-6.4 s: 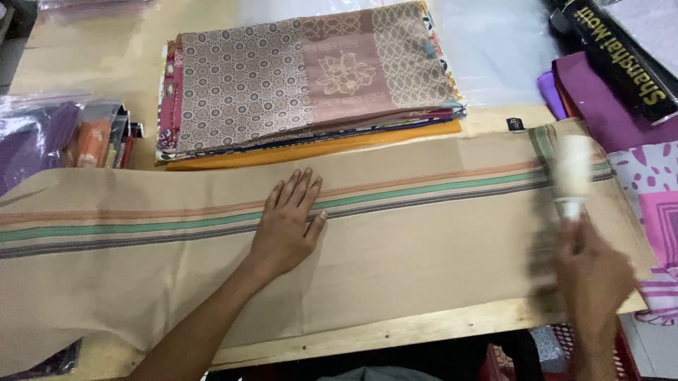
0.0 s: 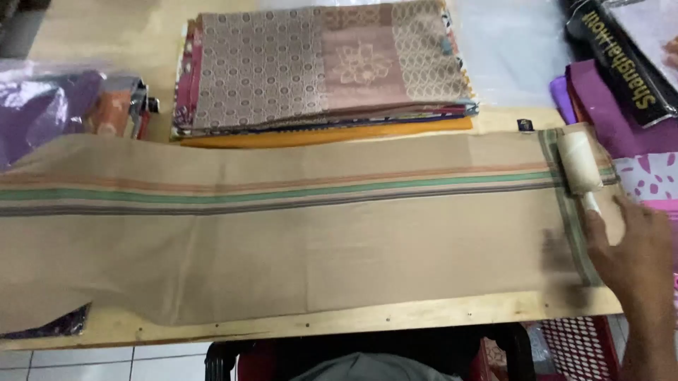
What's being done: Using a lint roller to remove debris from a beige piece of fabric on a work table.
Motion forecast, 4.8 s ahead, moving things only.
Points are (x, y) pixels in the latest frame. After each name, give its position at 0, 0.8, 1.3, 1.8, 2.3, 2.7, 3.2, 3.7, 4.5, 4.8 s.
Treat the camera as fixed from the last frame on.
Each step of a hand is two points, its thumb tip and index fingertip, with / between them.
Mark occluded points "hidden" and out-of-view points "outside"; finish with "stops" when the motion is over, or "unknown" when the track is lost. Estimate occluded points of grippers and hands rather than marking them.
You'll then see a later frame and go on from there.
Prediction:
white lint roller: (581, 167) (563, 164) (391, 207) (544, 169) (424, 199) (514, 176) (448, 190) (409, 210) (481, 174) (385, 215)
right hand: (592, 213)/(618, 197) (550, 212)/(560, 212) (406, 258)/(415, 238) (533, 220)/(540, 212) (438, 252)/(443, 228) (509, 230)/(516, 213) (453, 237)/(462, 235) (430, 267)/(434, 244) (479, 226)/(484, 234) (409, 266)/(413, 239)

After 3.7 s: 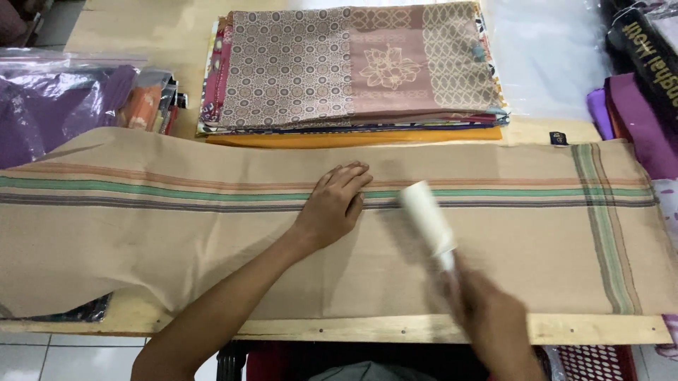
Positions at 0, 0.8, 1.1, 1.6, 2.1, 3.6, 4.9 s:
white lint roller: (430, 222) (509, 190) (404, 225) (611, 195) (392, 220) (636, 184) (560, 186)
left hand: (361, 196)/(372, 178) (361, 194)/(371, 177) (357, 192)/(366, 172) (360, 195)/(369, 174) (347, 175)/(355, 163) (369, 205)/(372, 167) (360, 195)/(365, 164)
right hand: (449, 283)/(455, 260) (504, 245)/(508, 253) (427, 280)/(432, 252) (592, 236)/(602, 235) (414, 276)/(420, 252) (620, 220)/(626, 222) (541, 252)/(548, 253)

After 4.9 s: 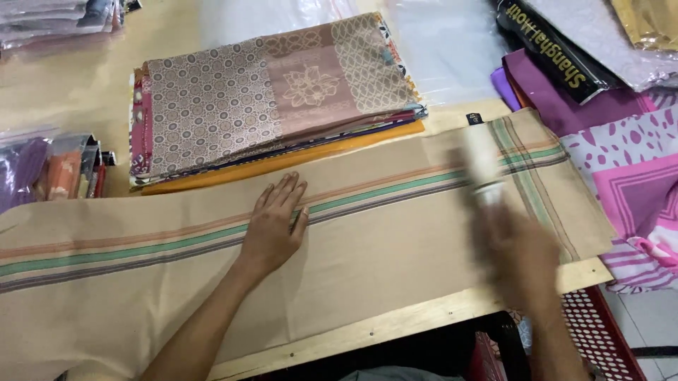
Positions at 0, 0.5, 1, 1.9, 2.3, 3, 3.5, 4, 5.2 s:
white lint roller: (483, 162) (386, 220) (565, 173) (577, 192) (461, 220) (587, 205) (373, 263) (513, 208) (592, 205)
left hand: (307, 212)/(305, 182) (319, 225)/(321, 192) (336, 243)/(336, 200) (339, 246)/(341, 202) (340, 243)/(341, 202) (338, 242)/(339, 203) (345, 259)/(351, 212) (357, 268)/(361, 223) (351, 260)/(353, 214)
right hand: (482, 226)/(490, 225) (412, 275)/(422, 267) (557, 230)/(567, 215) (572, 241)/(582, 234) (480, 283)/(484, 283) (581, 267)/(588, 248) (420, 322)/(414, 295) (518, 259)/(530, 246) (588, 250)/(600, 241)

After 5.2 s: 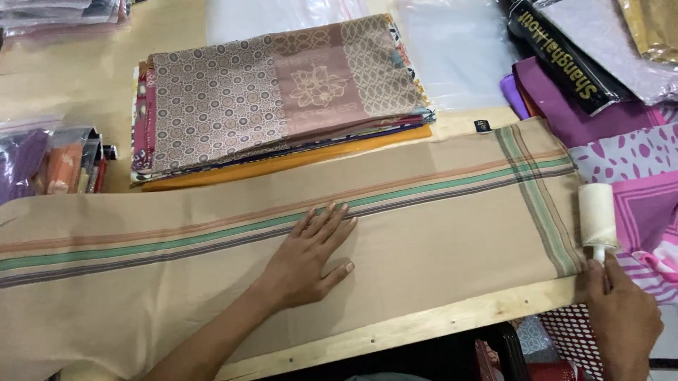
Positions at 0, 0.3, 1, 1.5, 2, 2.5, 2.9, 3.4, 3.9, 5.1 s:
white lint roller: (597, 219) (457, 237) (599, 223) (328, 291) (542, 167) (359, 219) (444, 165) (482, 152) (370, 210) (327, 184)
left hand: (353, 266)/(356, 219) (341, 240)/(344, 204) (346, 255)/(349, 212) (302, 213)/(312, 179) (321, 226)/(320, 190) (295, 207)/(292, 175) (295, 207)/(288, 176) (293, 205)/(287, 175) (281, 196)/(287, 178) (253, 185)/(263, 178)
right hand: (592, 264)/(603, 255) (474, 303)/(483, 289) (593, 271)/(602, 260) (379, 331)/(371, 298) (543, 208)/(543, 205) (392, 270)/(397, 248) (457, 202)/(463, 227) (488, 205)/(491, 204) (415, 259)/(410, 250) (353, 241)/(356, 217)

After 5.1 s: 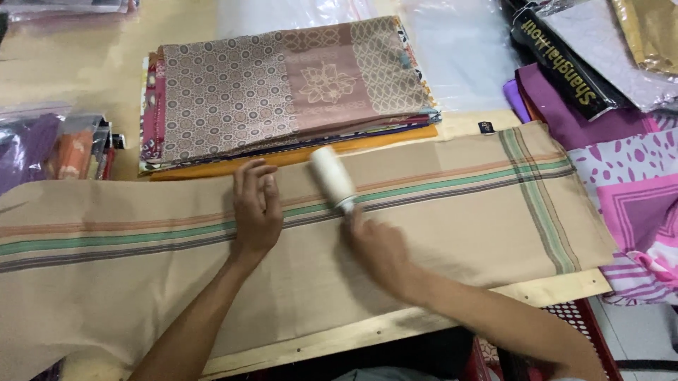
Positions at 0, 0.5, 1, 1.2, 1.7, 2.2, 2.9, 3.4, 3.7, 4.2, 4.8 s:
white lint roller: (335, 179) (559, 156) (412, 199) (337, 243) (339, 258) (380, 233) (409, 247) (585, 218) (386, 283) (571, 233) (339, 323)
left hand: (266, 177)/(274, 171) (278, 180)/(280, 173) (289, 198)/(291, 176) (285, 193)/(288, 173) (287, 194)/(286, 175) (289, 195)/(286, 173) (322, 222)/(328, 189) (328, 228)/(329, 188) stops
right hand: (360, 236)/(363, 213) (558, 192)/(563, 193) (425, 251)/(429, 228) (371, 300)/(369, 275) (380, 321)/(377, 295) (409, 289)/(409, 261) (431, 309)/(436, 277) (581, 267)/(592, 253) (431, 342)/(433, 331) (565, 284)/(575, 276) (391, 365)/(385, 334)

